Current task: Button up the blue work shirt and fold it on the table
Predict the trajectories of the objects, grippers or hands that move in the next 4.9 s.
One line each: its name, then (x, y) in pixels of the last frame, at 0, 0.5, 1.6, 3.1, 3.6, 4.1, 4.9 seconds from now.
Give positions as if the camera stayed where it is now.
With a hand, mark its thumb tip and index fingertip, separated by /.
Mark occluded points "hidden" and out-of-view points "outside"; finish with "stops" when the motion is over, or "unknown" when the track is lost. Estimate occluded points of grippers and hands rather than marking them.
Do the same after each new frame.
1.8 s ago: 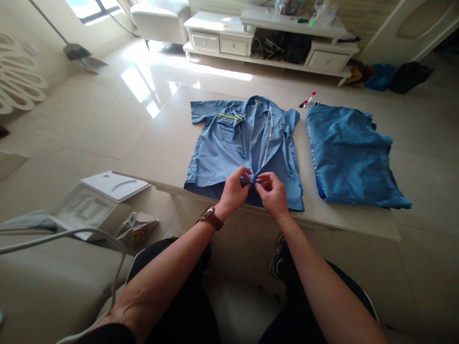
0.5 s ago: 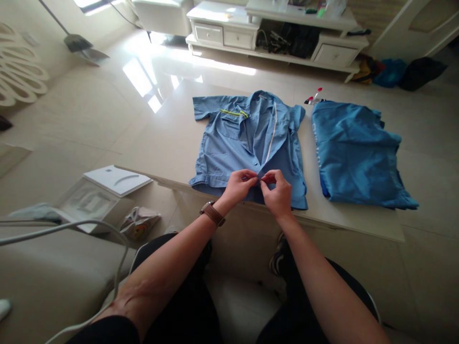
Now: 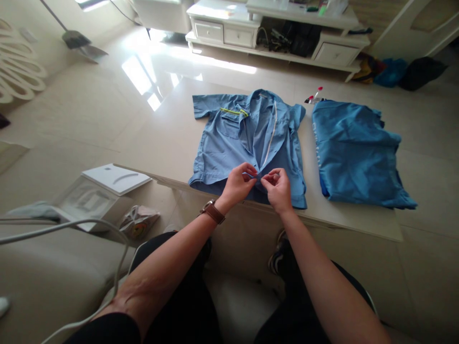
blue work shirt with yellow stripes: (251, 144) (252, 145) (252, 145) (251, 156) stops
left hand: (255, 181)/(257, 174) (258, 183)/(256, 176) (258, 189)/(260, 176) (248, 195)/(250, 192) (245, 185)/(247, 185) (250, 186)/(255, 186) (252, 185)/(257, 184)
right hand: (261, 179)/(270, 175) (261, 179)/(270, 176) (261, 175)/(265, 179) (260, 197)/(256, 183) (266, 192)/(260, 182) (263, 186)/(259, 179) (260, 185)/(260, 180)

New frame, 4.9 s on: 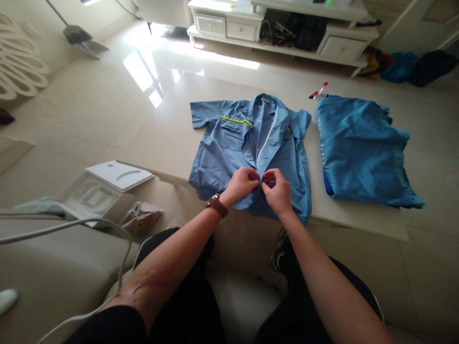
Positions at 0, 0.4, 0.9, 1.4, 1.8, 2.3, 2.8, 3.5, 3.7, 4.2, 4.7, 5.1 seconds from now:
left hand: (255, 182)/(260, 181) (261, 178)/(261, 179) (262, 179)/(260, 178) (262, 175)/(258, 177) (261, 176)/(258, 174) (263, 179)/(260, 173) (261, 178)/(261, 173) (263, 178)/(264, 174) (264, 179)/(265, 175) (265, 180)/(262, 173) (261, 183)/(260, 173) (258, 184)/(258, 171)

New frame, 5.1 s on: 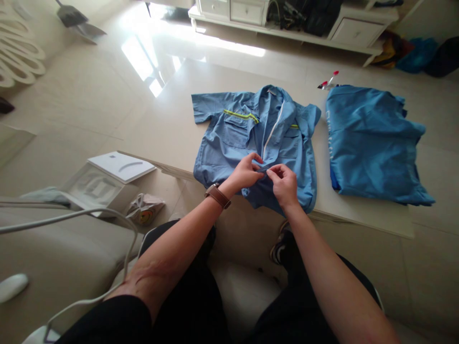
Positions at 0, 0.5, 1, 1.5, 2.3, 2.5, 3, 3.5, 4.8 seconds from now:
left hand: (263, 178)/(263, 164) (258, 188)/(259, 184) (253, 183)/(253, 185) (257, 174)/(262, 170) (259, 169)/(263, 168) (258, 170)/(263, 170) (263, 172)/(265, 172) (268, 171)/(269, 172) (266, 167)/(265, 166)
right hand: (267, 169)/(269, 173) (267, 172)/(272, 173) (269, 180)/(267, 173) (272, 180)/(269, 173) (270, 177)/(266, 168) (267, 174)/(266, 168) (267, 173)/(268, 166) (268, 173)/(270, 168) (270, 170)/(273, 167)

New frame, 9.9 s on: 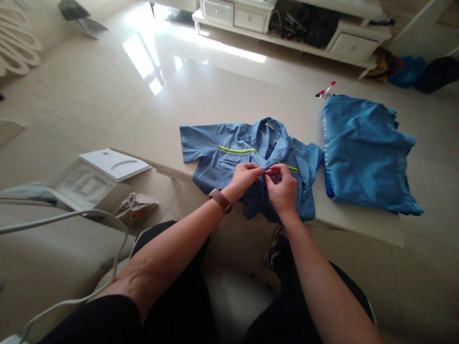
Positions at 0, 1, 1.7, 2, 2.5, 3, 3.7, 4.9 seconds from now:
blue work shirt with yellow stripes: (257, 167) (258, 168) (258, 169) (258, 169) (258, 170) (257, 175) stops
left hand: (263, 171)/(262, 174) (264, 171)/(259, 165) (267, 175)/(261, 166) (262, 179)/(263, 168) (259, 185)/(263, 178) (255, 175)/(261, 168) (254, 176)/(251, 181) (258, 173)/(262, 173)
right hand: (266, 174)/(269, 171) (269, 172)/(267, 175) (271, 171)/(271, 174) (269, 172)/(270, 175) (274, 170)/(279, 171) (272, 177)/(278, 169) (272, 178)/(274, 170) (273, 176)/(273, 169)

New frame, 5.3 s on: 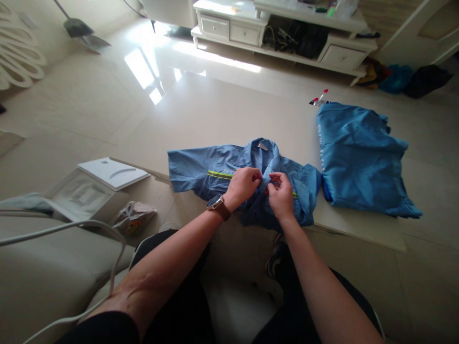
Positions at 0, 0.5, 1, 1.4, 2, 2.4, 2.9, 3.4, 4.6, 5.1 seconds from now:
left hand: (257, 180)/(262, 181) (258, 182)/(265, 183) (264, 182)/(263, 184) (266, 181)/(263, 184) (261, 181)/(261, 183) stops
right hand: (268, 184)/(268, 176) (265, 183)/(267, 178) (266, 183)/(266, 179) (265, 183)/(264, 179) (263, 185)/(262, 177) (263, 184)/(263, 177) (262, 183)/(264, 178) (260, 184)/(265, 181) (270, 179)/(274, 175) (271, 180)/(280, 174)

